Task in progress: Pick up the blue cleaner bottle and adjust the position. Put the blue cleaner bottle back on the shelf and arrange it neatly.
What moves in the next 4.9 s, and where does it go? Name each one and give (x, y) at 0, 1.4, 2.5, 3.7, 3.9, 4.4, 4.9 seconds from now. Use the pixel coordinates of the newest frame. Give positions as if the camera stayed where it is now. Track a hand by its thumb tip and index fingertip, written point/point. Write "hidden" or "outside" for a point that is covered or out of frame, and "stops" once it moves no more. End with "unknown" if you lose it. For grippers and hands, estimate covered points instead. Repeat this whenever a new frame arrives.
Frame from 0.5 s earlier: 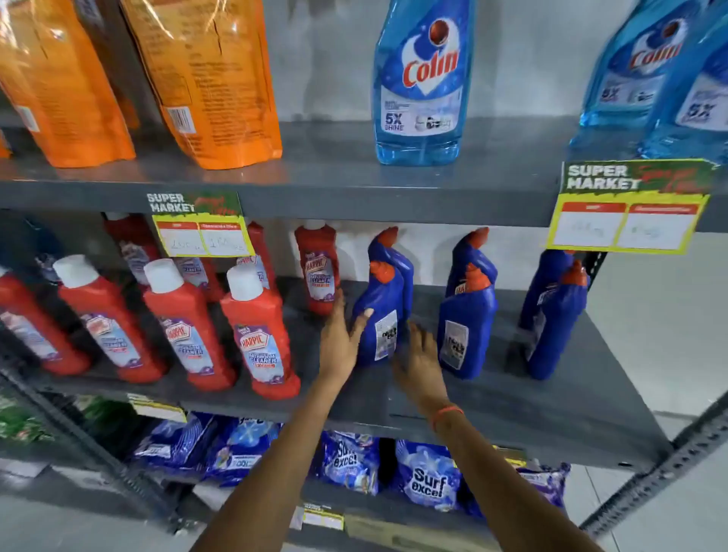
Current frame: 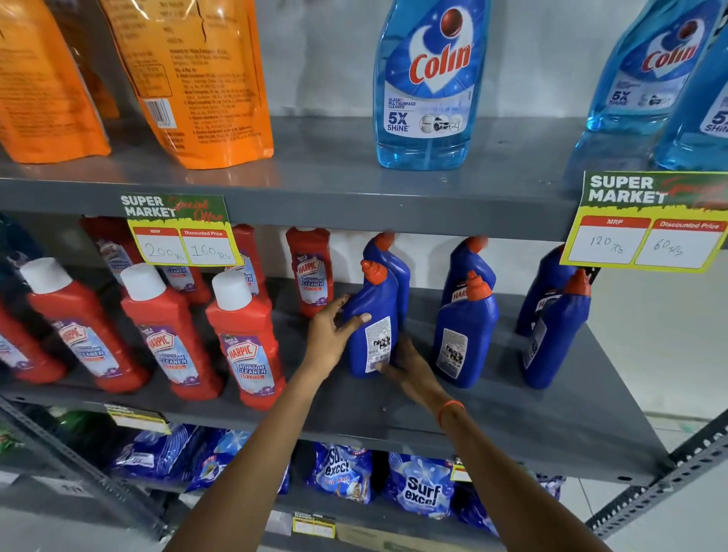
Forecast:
blue Harpic cleaner bottle: (555, 332) (555, 332) (555, 332) (555, 332) (555, 332) (555, 332) (571, 333)
left hand: (367, 317)/(358, 300) (370, 321)/(367, 290) (485, 331)/(468, 302) (469, 347)/(454, 317) (466, 349)/(449, 317) (572, 336)/(535, 278) (555, 338)/(556, 302)
right hand: (375, 366)/(386, 337) (366, 366)/(396, 342) (475, 369)/(481, 347) (481, 367)/(471, 345) (483, 374)/(481, 346) (553, 353)/(578, 333) (546, 362)/(562, 350)

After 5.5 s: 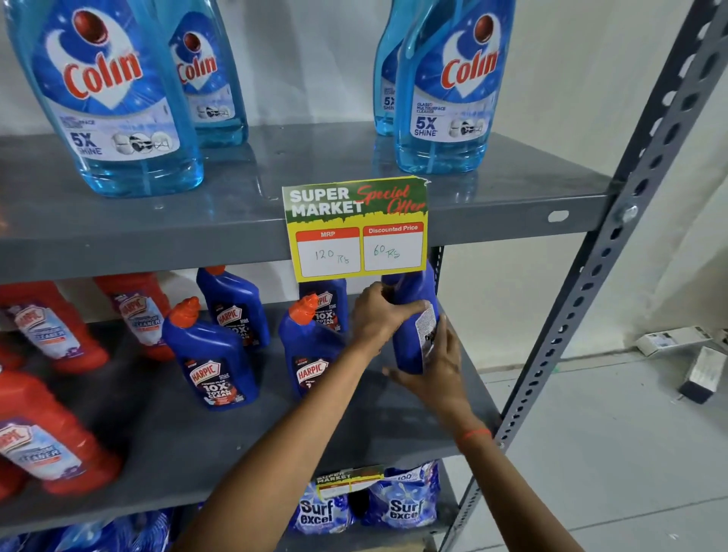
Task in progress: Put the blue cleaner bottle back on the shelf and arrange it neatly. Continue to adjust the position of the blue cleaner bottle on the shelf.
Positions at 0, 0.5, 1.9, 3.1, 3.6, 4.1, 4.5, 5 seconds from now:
blue Harpic cleaner bottle: (309, 351) (309, 351) (309, 351) (309, 351) (320, 374) (325, 396) (319, 401) (319, 401)
blue Harpic cleaner bottle: (415, 319) (432, 322) (438, 370) (439, 380) stops
left hand: (428, 302)/(400, 294) (422, 318)/(422, 303) (427, 418)/(411, 396) (298, 371)/(263, 350) (309, 395)/(304, 386) (316, 420)/(308, 405) (296, 401)/(263, 368) (191, 364)/(172, 356)
right hand: (391, 370)/(435, 318) (425, 359)/(425, 333) (462, 415)/(446, 389) (347, 374)/(357, 340) (341, 385)/(337, 385) (348, 408)/(337, 409) (338, 395)/(354, 364) (206, 378)/(228, 345)

